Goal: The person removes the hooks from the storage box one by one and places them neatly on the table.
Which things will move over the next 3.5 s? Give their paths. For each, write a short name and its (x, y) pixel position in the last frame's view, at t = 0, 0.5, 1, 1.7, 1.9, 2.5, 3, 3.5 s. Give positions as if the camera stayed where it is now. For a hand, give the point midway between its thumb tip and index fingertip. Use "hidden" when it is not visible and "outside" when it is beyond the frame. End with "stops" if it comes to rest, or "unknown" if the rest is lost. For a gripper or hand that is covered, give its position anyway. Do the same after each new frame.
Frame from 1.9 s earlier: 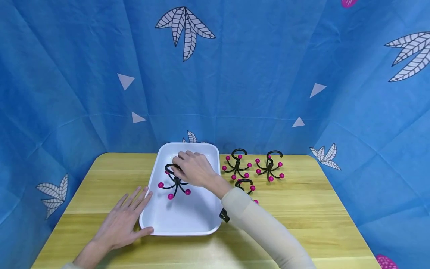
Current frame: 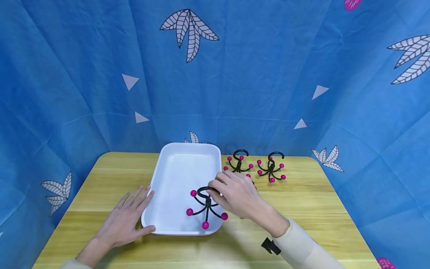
black hook with pink ball tips: (208, 203) (223, 211) (238, 216) (260, 215) (263, 212) (276, 198) (280, 198) (282, 197)
right hand: (211, 188) (227, 196) (243, 203) (264, 202) (269, 200) (283, 188) (288, 187) (289, 186)

